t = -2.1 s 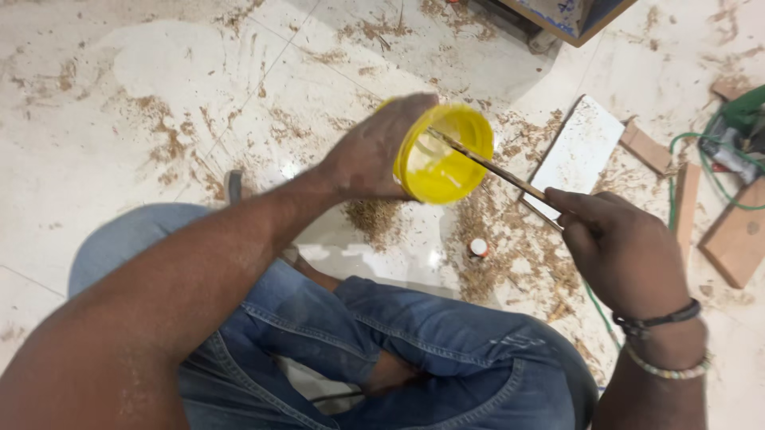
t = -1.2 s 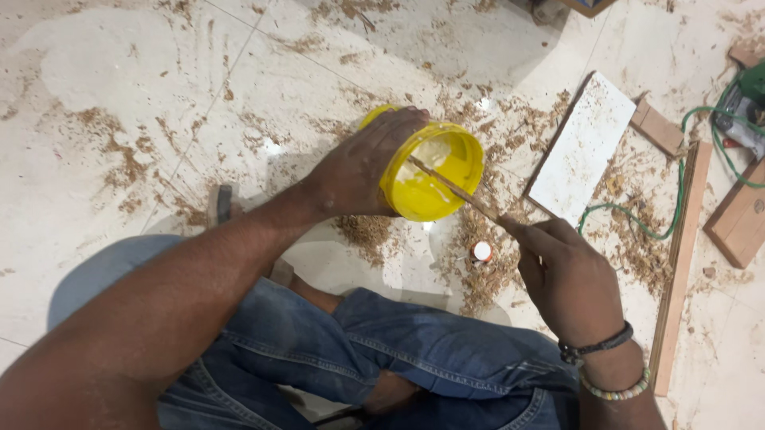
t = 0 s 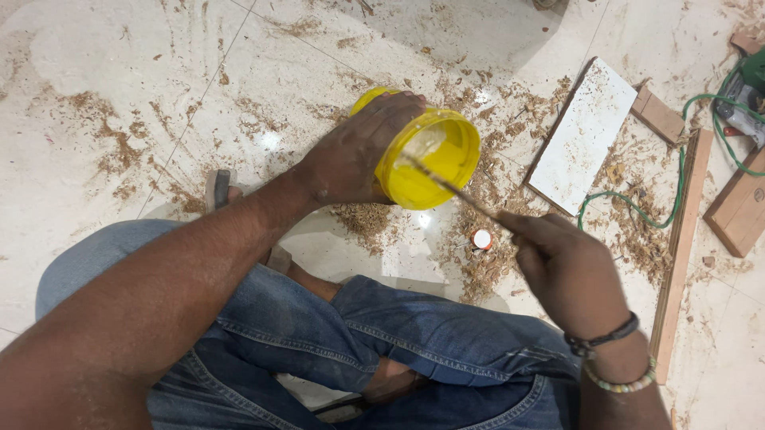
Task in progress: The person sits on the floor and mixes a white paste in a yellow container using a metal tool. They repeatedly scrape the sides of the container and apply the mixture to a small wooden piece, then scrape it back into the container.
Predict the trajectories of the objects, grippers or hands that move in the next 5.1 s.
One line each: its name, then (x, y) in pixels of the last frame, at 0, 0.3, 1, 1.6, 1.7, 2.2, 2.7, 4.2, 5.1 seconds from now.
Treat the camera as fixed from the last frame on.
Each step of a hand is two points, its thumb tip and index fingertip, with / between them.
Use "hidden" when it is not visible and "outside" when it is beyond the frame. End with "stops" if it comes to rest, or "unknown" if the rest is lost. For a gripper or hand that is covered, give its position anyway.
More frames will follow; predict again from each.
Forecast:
yellow plastic glue tub: (422, 152) (409, 155) (406, 129) (419, 114) (423, 107) (422, 110) (421, 83) (387, 140) (368, 132)
thin wooden stick: (484, 210) (486, 194) (515, 189) (496, 196) (487, 196) (520, 191) (492, 222) (465, 169) (455, 157)
left hand: (414, 202)/(422, 105) (410, 206)/(419, 111) (404, 198)/(410, 84) (404, 200)/(418, 75) (406, 200)/(418, 70) (405, 201)/(426, 75) (408, 202)/(438, 66) (404, 177)/(382, 91) (381, 169)/(350, 87)
right hand: (518, 240)/(501, 216) (509, 229)/(497, 201) (570, 237)/(553, 209) (536, 234)/(514, 204) (519, 240)/(494, 204) (553, 227)/(528, 195) (525, 245)/(508, 223) (481, 200)/(483, 186) (479, 190)/(471, 175)

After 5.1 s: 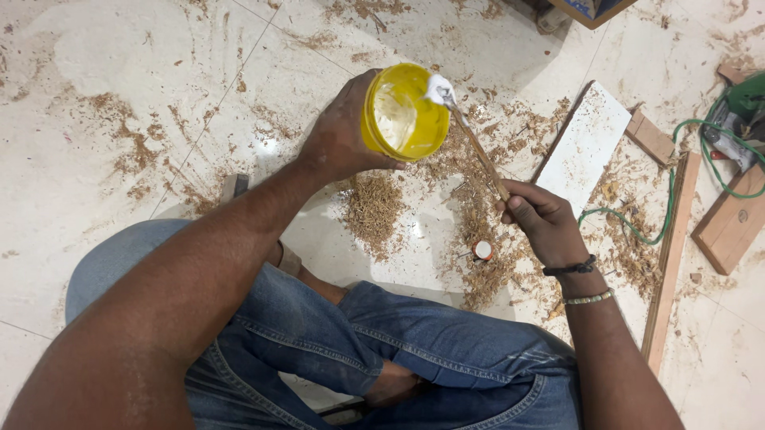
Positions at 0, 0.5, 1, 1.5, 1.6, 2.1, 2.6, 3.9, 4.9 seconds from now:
yellow plastic glue tub: (403, 115) (406, 119) (364, 90) stops
thin wooden stick: (485, 164) (492, 171) (488, 178) (480, 176) (472, 175) (426, 183) (404, 184) (298, 169) (303, 159)
left hand: (402, 169)/(376, 70) (408, 175)/(382, 74) (380, 141)/(336, 61) (348, 175)/(318, 171) (359, 196)/(342, 187) (435, 209)/(442, 187) (409, 201)/(405, 193) (311, 177)/(313, 175) (328, 172)/(323, 169)
right hand: (511, 203)/(502, 186) (513, 206)/(494, 200) (513, 210)/(495, 203) (505, 211)/(490, 203) (492, 211)/(478, 204) (428, 224)/(414, 222) (443, 236)/(448, 212) (415, 194)/(420, 174) (396, 197)/(392, 167)

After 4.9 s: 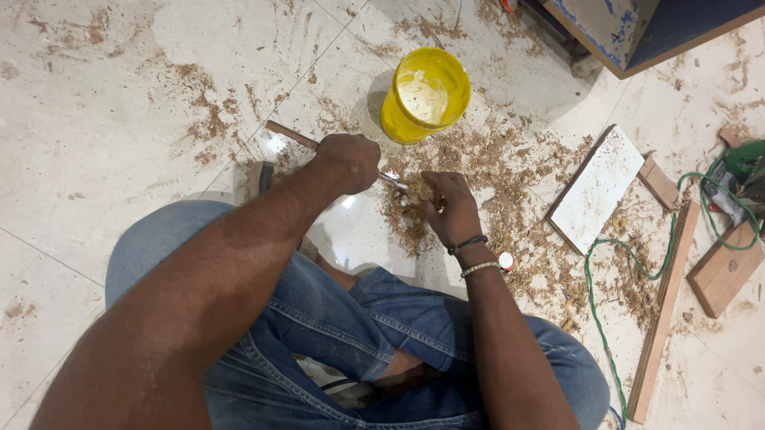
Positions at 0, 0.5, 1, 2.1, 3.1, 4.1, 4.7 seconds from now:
thin wooden stick: (343, 158) (344, 165) (330, 161) (331, 175) (333, 165) (337, 170) (335, 181)
left hand: (365, 172)/(359, 170) (369, 177)/(364, 172) (353, 171)/(343, 164) (372, 171)/(354, 197) (375, 161)/(355, 187) (372, 161)/(358, 188) (370, 173)/(358, 196)
right hand: (426, 204)/(425, 175) (415, 200)/(413, 192) (429, 195)/(431, 190) (420, 199)/(422, 194) (446, 179)/(436, 182) (429, 186)/(433, 172) (421, 196)/(419, 182)

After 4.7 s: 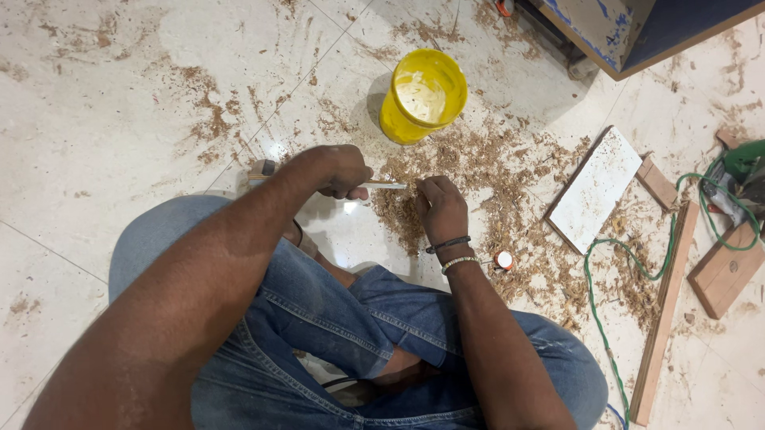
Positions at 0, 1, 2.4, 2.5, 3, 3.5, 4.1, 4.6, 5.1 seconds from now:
yellow plastic glue tub: (423, 97) (423, 97) (423, 97) (423, 97) (423, 97) (423, 97) (423, 97) (421, 102) (425, 135)
thin wooden stick: (336, 183) (346, 169) (378, 168) (376, 170) (368, 158) (408, 157) (459, 182) (496, 175) (489, 195)
left hand: (370, 175)/(359, 198) (380, 174)/(365, 184) (393, 176)/(382, 170) (390, 179)/(382, 174) (382, 167)/(369, 165) (404, 167)/(393, 176) (420, 185)/(394, 184) (423, 167)/(379, 71) (413, 188)/(422, 104)
right hand: (421, 197)/(419, 184) (438, 212)/(439, 213) (486, 178)/(489, 162) (473, 180)/(474, 168) (437, 207)/(433, 204) (440, 207)/(435, 209) (472, 174)/(457, 173) (490, 202)/(490, 170) (506, 208)/(492, 189)

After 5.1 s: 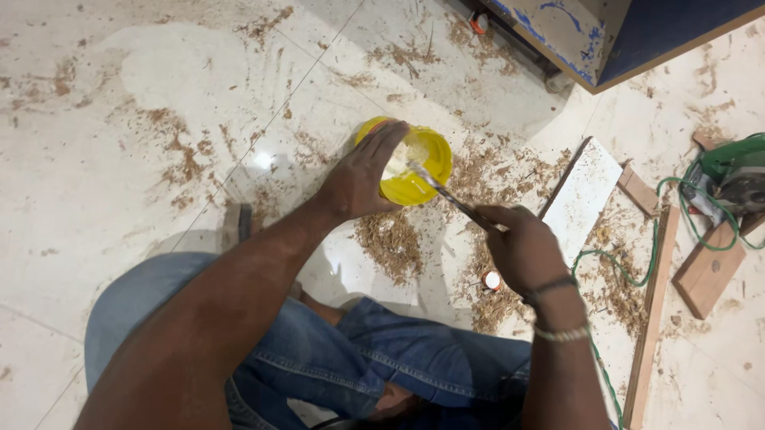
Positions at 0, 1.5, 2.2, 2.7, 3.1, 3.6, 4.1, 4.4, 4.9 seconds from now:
yellow plastic glue tub: (406, 162) (405, 171) (384, 149) (374, 142) stops
thin wooden stick: (475, 216) (416, 213) (473, 222) (474, 246) (478, 245) stops
left hand: (399, 210)/(402, 127) (385, 215)/(417, 156) (383, 191)/(385, 106) (381, 181)/(372, 97) (376, 184)/(365, 95) (380, 183)/(370, 95) stops
right hand: (493, 229)/(478, 210) (418, 218)/(412, 207) (482, 237)/(474, 216) (480, 257)/(472, 240) (481, 257)/(470, 241) (486, 251)/(476, 237) stops

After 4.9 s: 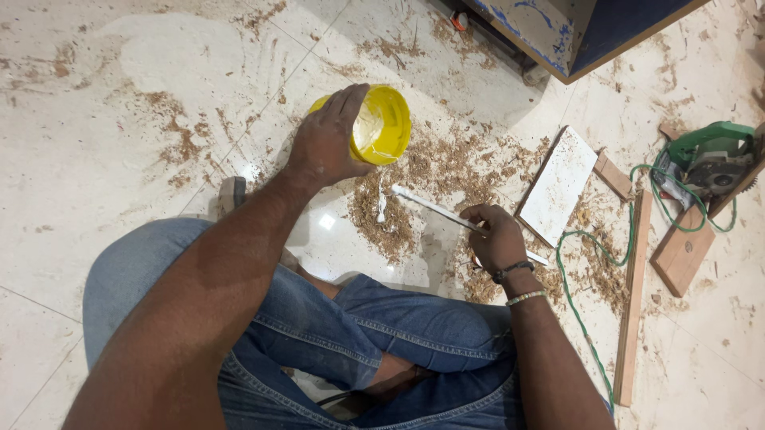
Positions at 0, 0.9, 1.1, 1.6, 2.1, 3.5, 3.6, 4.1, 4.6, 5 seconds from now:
yellow plastic glue tub: (367, 124) (413, 157) (416, 163) (414, 164) (411, 163) (372, 109) (372, 109) (371, 112) (371, 118) (409, 153)
thin wooden stick: (471, 226) (452, 188) (448, 196) (438, 212) (423, 214) (461, 232) (457, 239) (456, 233) (458, 220) (471, 200)
left hand: (371, 171)/(361, 83) (397, 206)/(423, 133) (407, 210)/(429, 139) (409, 213)/(434, 150) (397, 218)/(434, 157) (378, 155)/(346, 69) (378, 157)/(345, 70) (377, 157)/(347, 73) (380, 166)/(354, 77) (394, 204)/(414, 122)
right hand: (474, 234)/(463, 221) (458, 202)/(453, 182) (443, 200)/(434, 182) (442, 217)/(435, 206) (424, 217)/(418, 207) (458, 242)/(455, 231) (459, 240)/(455, 230) (458, 237)/(451, 230) (469, 231)/(464, 222) (477, 213)/(475, 197)

